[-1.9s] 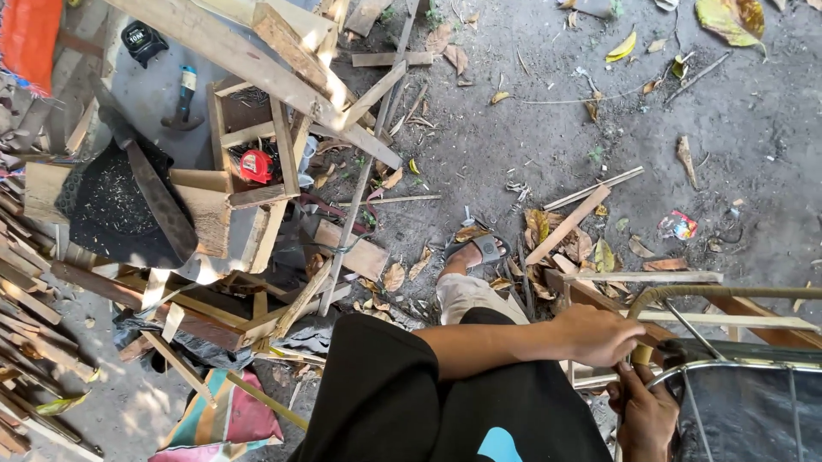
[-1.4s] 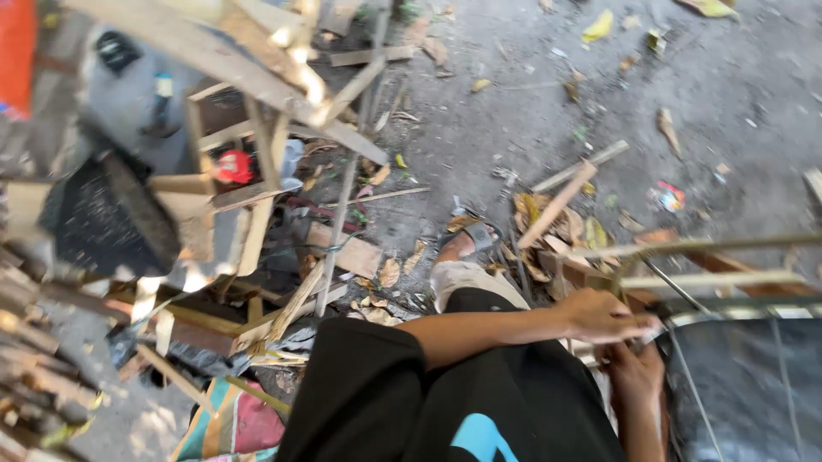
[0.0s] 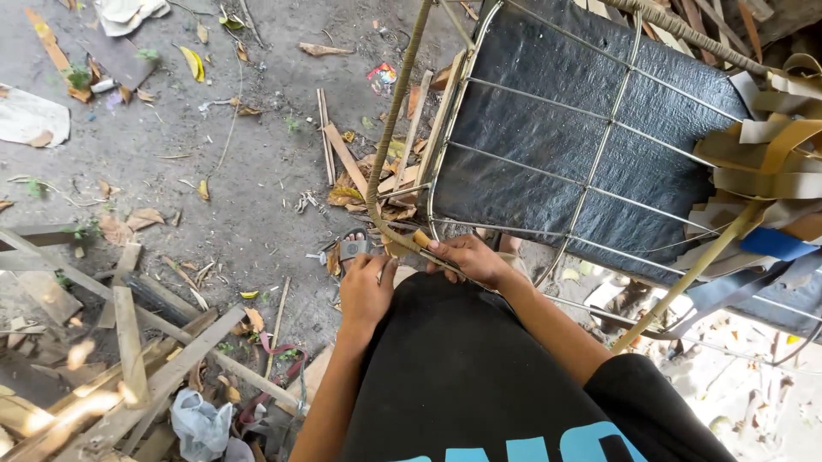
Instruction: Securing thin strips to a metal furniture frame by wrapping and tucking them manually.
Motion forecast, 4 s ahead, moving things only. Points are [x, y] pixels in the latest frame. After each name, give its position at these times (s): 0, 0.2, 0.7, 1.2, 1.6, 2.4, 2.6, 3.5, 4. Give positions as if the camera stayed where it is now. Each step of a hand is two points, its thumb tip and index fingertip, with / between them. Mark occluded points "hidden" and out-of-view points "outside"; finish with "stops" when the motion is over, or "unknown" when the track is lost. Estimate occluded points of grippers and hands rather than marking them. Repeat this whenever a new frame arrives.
short tan leather strip: [423, 240] [423, 236] [429, 257] [425, 304] [427, 242] [429, 239] [426, 238] [424, 233] [432, 230]
left hand: [398, 261]/[394, 261] [417, 247]/[405, 246] [427, 252]/[424, 287] [423, 280]/[425, 313] [432, 236]/[434, 238] [428, 251]/[426, 245] [429, 248]/[428, 242] [418, 247]/[416, 242] [413, 246]/[412, 241]
right hand: [429, 244]/[431, 269] [436, 244]/[443, 274] [441, 235]/[440, 262] [445, 244]/[450, 275] [440, 244]/[446, 261] [439, 242]/[450, 273] [437, 246]/[448, 274] [445, 241]/[436, 252] [451, 240]/[441, 254]

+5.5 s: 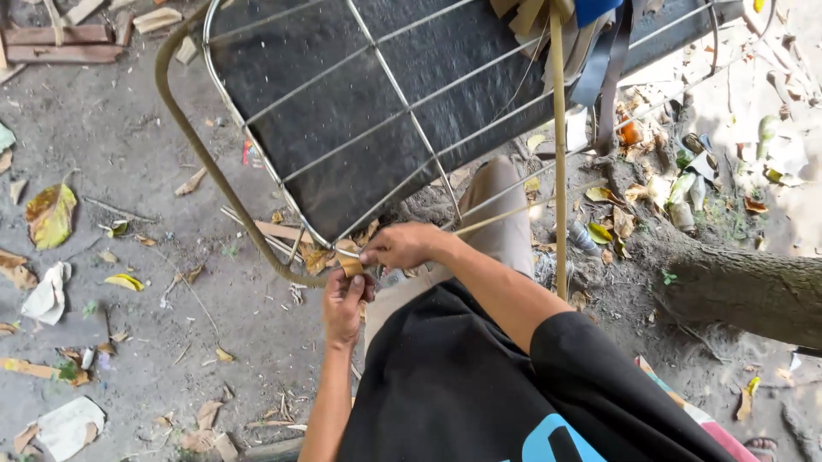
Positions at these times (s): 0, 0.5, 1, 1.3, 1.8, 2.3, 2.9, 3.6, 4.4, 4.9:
short tan leather strip: [351, 266] [374, 317] [386, 294] [372, 288] [346, 278] [349, 284] [380, 299] [333, 252] [342, 278] [353, 266]
left hand: [357, 275]/[363, 276] [360, 287]/[380, 327] [370, 268]/[384, 288] [364, 255]/[367, 266] [344, 281]/[342, 282] [326, 282]/[357, 288] [374, 289]/[386, 319] [353, 262]/[353, 257] [346, 282]/[345, 288] [364, 258]/[363, 262]
right hand: [359, 258]/[363, 266] [350, 259]/[374, 275] [355, 257]/[380, 272] [362, 263]/[375, 266] [351, 257]/[367, 270] [351, 263]/[360, 271] [356, 262]/[371, 269] [352, 259]/[383, 276] [355, 263]/[367, 271] [354, 262]/[380, 270]

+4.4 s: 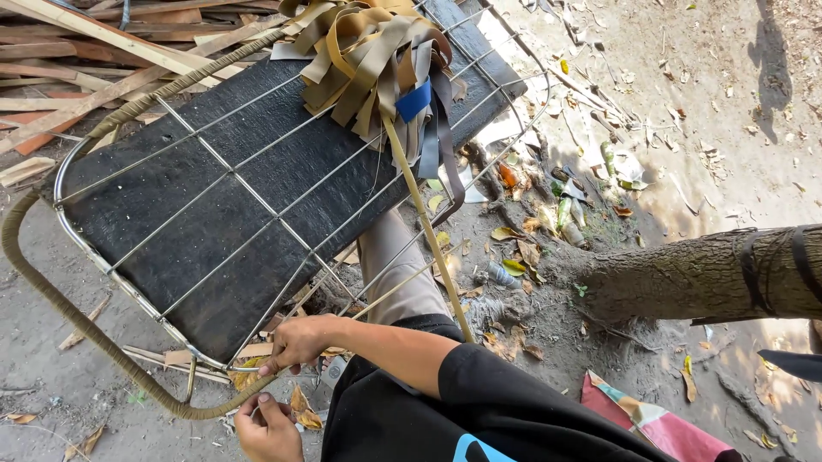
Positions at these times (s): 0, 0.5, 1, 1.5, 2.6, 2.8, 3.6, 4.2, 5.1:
short tan leather strip: [258, 391] [263, 376] [262, 383] [280, 385] [271, 355] [277, 389] [277, 387] [296, 383] [272, 382]
left hand: [262, 395]/[263, 401] [275, 365]/[276, 368] [256, 391]/[263, 387] [290, 387]/[317, 395] [273, 352]/[279, 362] [273, 396]/[287, 404] [272, 385]/[281, 389] [310, 389]/[325, 394] [264, 394]/[277, 399]
right hand: [260, 374]/[281, 376] [261, 373]/[293, 371] [267, 367]/[282, 366] [266, 364]/[288, 373] [266, 370]/[288, 374] [262, 375]/[279, 381] [263, 372]/[278, 368] [262, 371]/[298, 376] [279, 381]/[274, 370]

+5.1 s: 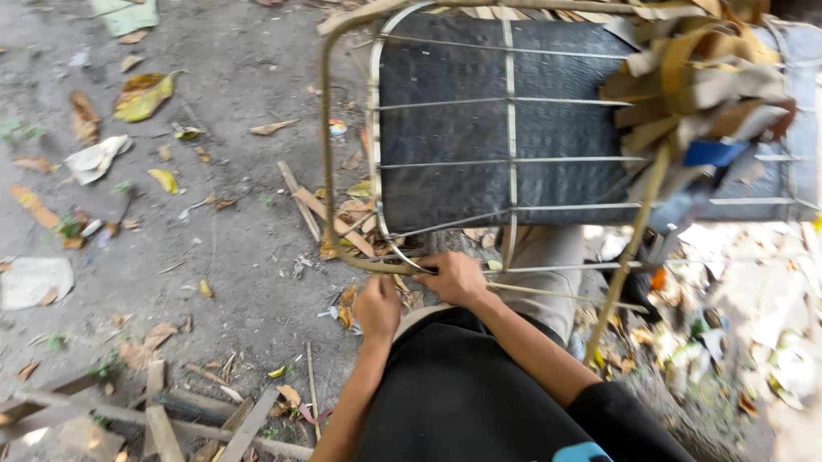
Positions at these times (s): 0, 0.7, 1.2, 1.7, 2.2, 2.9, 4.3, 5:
tan leather strip: hidden hidden hidden hidden hidden hidden [317, 268] [420, 292]
left hand: [389, 276]/[391, 287] [399, 266]/[387, 273] [414, 277]/[419, 293] [424, 284]/[427, 297] [404, 283]/[405, 296] [594, 178]/[588, 182] [329, 284]/[323, 266] [421, 293]/[421, 291]
right hand: [417, 278]/[415, 266] [425, 276]/[417, 262] [427, 267]/[417, 265] [411, 277]/[414, 266] [419, 274]/[434, 279] [428, 274]/[425, 264] [433, 277]/[438, 266] [432, 251]/[435, 271]

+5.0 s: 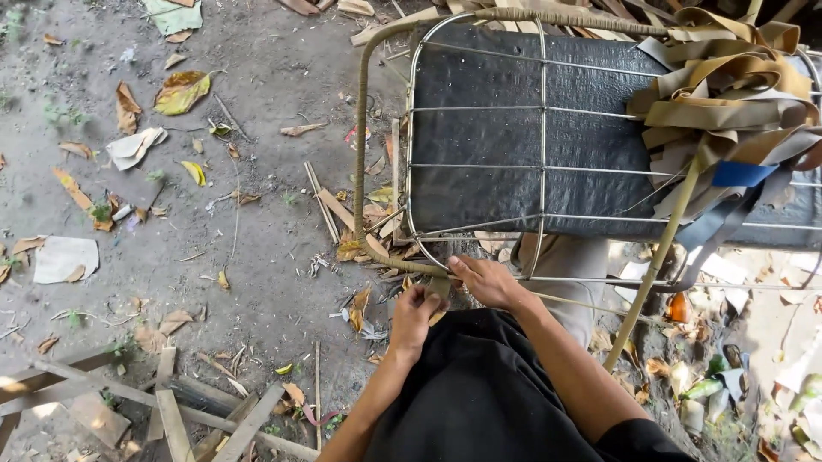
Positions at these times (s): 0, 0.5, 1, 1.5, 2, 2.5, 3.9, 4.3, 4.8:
tan leather strip: [438, 295] [439, 295] [441, 309] [435, 254] [437, 261] [434, 248] [442, 292] [446, 318] [444, 264]
left hand: [439, 295]/[439, 294] [439, 294]/[438, 293] [437, 300]/[434, 327] [431, 252]/[425, 263] [427, 272]/[424, 278] [431, 271]/[433, 267] [446, 285]/[453, 315] [446, 324]/[451, 342] [450, 277]/[444, 284]
right hand: [453, 255]/[454, 276] [442, 286]/[450, 274] [444, 279]/[451, 273] [451, 281]/[452, 274] [451, 279]/[445, 265] [449, 278]/[442, 264] [451, 281]/[450, 269] [451, 281]/[449, 267] [445, 263]/[450, 277]

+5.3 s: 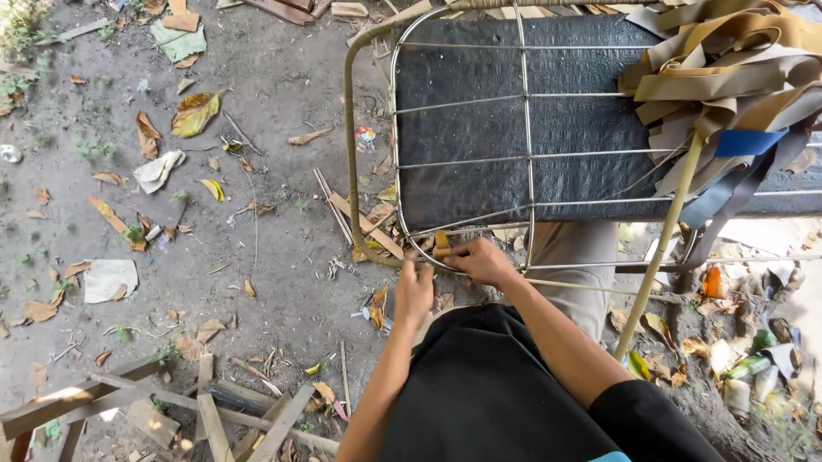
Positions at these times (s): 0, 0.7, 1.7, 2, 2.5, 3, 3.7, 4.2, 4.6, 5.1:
tan leather strip: [442, 245] [420, 258] [440, 274] [459, 300] [472, 319] [455, 248] [448, 275] [452, 278] [459, 290] [463, 253]
left hand: [427, 265]/[426, 264] [434, 274]/[435, 269] [451, 273]/[447, 306] [461, 285]/[463, 313] [470, 305]/[465, 315] [456, 232]/[449, 230] [448, 267]/[462, 284] [456, 283]/[464, 314] [450, 305]/[456, 342] [461, 257]/[460, 252]
right hand: [448, 259]/[451, 266] [448, 261]/[443, 261] [463, 265]/[449, 265] [462, 263]/[447, 259] [463, 265]/[476, 277] [446, 258]/[462, 272] [451, 308]/[443, 299] [466, 266]/[465, 260] [458, 254]/[471, 271] [460, 265]/[461, 271]

